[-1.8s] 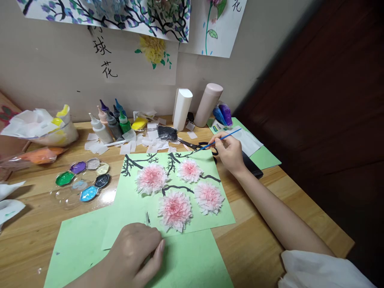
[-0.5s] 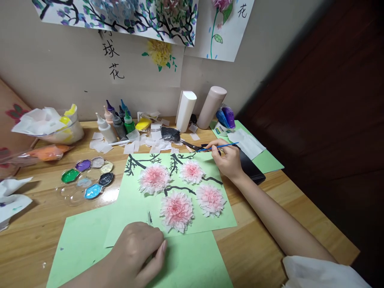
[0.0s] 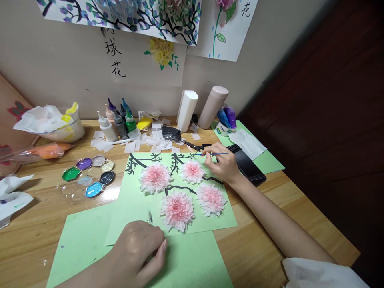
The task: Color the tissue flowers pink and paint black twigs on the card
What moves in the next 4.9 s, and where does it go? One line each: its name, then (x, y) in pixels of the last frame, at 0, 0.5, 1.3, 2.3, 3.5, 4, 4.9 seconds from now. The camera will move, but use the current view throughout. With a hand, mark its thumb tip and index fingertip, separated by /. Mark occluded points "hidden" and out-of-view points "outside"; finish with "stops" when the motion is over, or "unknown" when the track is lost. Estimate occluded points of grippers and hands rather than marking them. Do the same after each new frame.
thin blue paintbrush: (210, 154) (211, 153) (218, 149) (216, 146) (218, 144) (214, 149) (218, 145)
right hand: (207, 155)/(203, 157) (208, 153)/(203, 156) (212, 149)/(207, 153) (212, 146)/(205, 148) (213, 143)/(206, 146) (209, 148)/(203, 153) (214, 144)/(206, 147)

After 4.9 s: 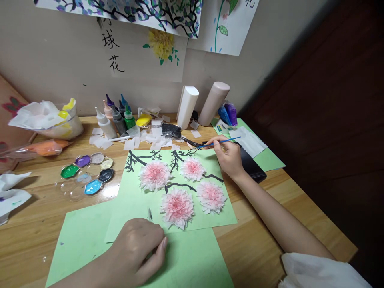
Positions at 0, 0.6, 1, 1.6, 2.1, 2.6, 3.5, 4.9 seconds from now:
thin blue paintbrush: (218, 142) (216, 142) (215, 143) (216, 143) (220, 142) (220, 143) (187, 147) (114, 155)
left hand: (161, 239)/(154, 259) (162, 237)/(155, 258) (161, 238)/(154, 258) (162, 237)/(155, 257) (161, 238)/(154, 258) (162, 238)/(154, 258) (164, 248)/(154, 265) (163, 260)/(152, 270)
right hand: (214, 141)/(206, 144) (212, 141)/(205, 144) (212, 141)/(205, 145) (214, 139)/(209, 145) (216, 141)/(210, 146) (216, 142)/(210, 148) (187, 146)/(177, 149) (112, 155)/(106, 162)

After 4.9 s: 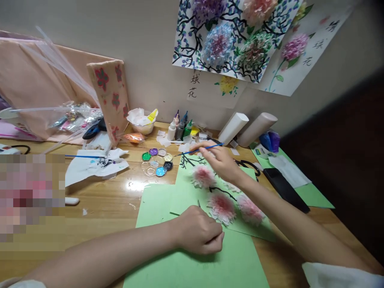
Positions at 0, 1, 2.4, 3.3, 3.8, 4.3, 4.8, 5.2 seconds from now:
thin blue paintbrush: (201, 149) (294, 179) (291, 191) (290, 185) (296, 190) (289, 192) (274, 203) (270, 209)
left hand: (219, 235)/(208, 240) (217, 225)/(211, 235) (215, 221)/(210, 231) (216, 221)/(210, 232) (216, 221)/(211, 232) (217, 222)/(212, 232) stops
right hand: (202, 149)/(192, 153) (295, 177)/(284, 175) (291, 187)/(279, 188) (291, 183)/(281, 182) (294, 186)/(287, 189) (289, 191)/(277, 188) (265, 202)/(258, 200) (264, 208)/(258, 207)

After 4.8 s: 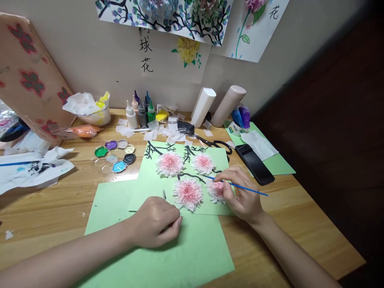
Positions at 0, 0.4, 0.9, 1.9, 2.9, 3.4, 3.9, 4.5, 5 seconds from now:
thin blue paintbrush: (232, 184) (229, 191) (231, 195) (239, 196) (249, 190) (234, 187) (235, 187) (233, 184) (234, 184)
left hand: (177, 219)/(167, 230) (177, 215)/(168, 228) (177, 214)/(168, 227) (178, 214)/(168, 227) (187, 251)/(204, 235) (183, 237)/(203, 231) stops
right hand: (224, 184)/(217, 184) (224, 190)/(217, 191) (225, 192)/(218, 194) (231, 192)/(224, 194) (240, 187)/(230, 187) (226, 185)/(217, 183) (227, 186)/(220, 186) (225, 183)/(217, 183) (227, 183)/(219, 182)

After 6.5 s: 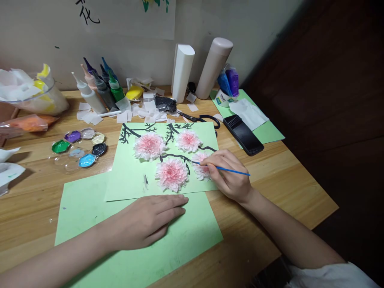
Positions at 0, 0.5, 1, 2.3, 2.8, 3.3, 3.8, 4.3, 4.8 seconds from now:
thin blue paintbrush: (217, 167) (218, 164) (234, 167) (210, 117) (221, 150) (214, 151) (214, 152) (212, 156) (213, 156)
green card with pink tissue flowers: (167, 158) (167, 158) (167, 158) (161, 153) (164, 147) stops
left hand: (167, 222)/(189, 213) (167, 221)/(188, 214) (167, 222)/(183, 210) (163, 218)/(176, 199) (160, 208)/(180, 194) stops
right hand: (209, 166)/(201, 167) (212, 164)/(204, 166) (218, 164)/(205, 163) (196, 116)/(193, 116) (214, 149)/(206, 151) (206, 152)/(200, 155) (205, 152)/(200, 155) (203, 155)/(197, 157) (204, 155)/(198, 159)

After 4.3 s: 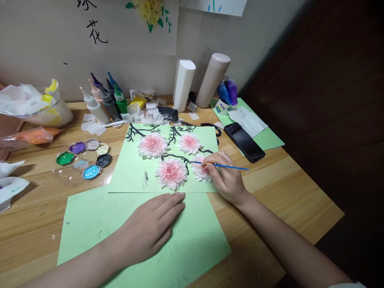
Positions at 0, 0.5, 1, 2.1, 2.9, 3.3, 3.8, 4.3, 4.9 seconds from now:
thin blue paintbrush: (218, 166) (218, 166) (223, 170) (217, 171) (220, 170) (227, 171) (224, 174) (225, 180) (225, 176)
right hand: (209, 164)/(202, 167) (210, 165)/(204, 168) (213, 169)/(207, 173) (207, 171)/(202, 173) (210, 171)/(205, 174) (215, 171)/(210, 176) (211, 174)/(207, 180) (211, 178)/(207, 182) (212, 174)/(208, 178)

